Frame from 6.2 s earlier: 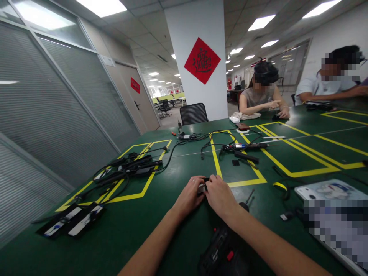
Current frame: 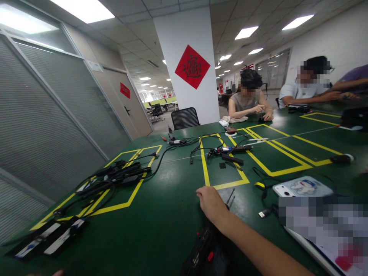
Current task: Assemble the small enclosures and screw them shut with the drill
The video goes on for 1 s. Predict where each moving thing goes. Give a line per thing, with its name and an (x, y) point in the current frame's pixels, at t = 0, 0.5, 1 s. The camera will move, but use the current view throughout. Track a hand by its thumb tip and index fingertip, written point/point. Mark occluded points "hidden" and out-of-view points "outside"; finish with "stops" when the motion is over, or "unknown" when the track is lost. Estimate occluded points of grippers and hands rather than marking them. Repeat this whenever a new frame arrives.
small black plastic piece: (198, 195) (195, 193) (185, 204)
right hand: (200, 195)/(196, 198) (203, 199)/(194, 198) (186, 205)/(178, 205)

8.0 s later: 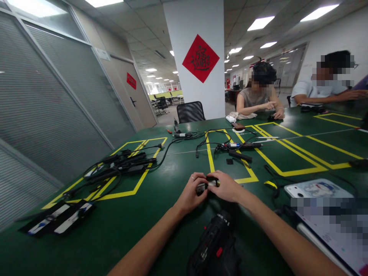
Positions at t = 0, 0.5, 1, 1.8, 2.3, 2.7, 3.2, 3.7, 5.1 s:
right hand: (210, 186)/(207, 176) (209, 187)/(207, 177) (210, 190)/(209, 185) (206, 195)/(208, 185) stops

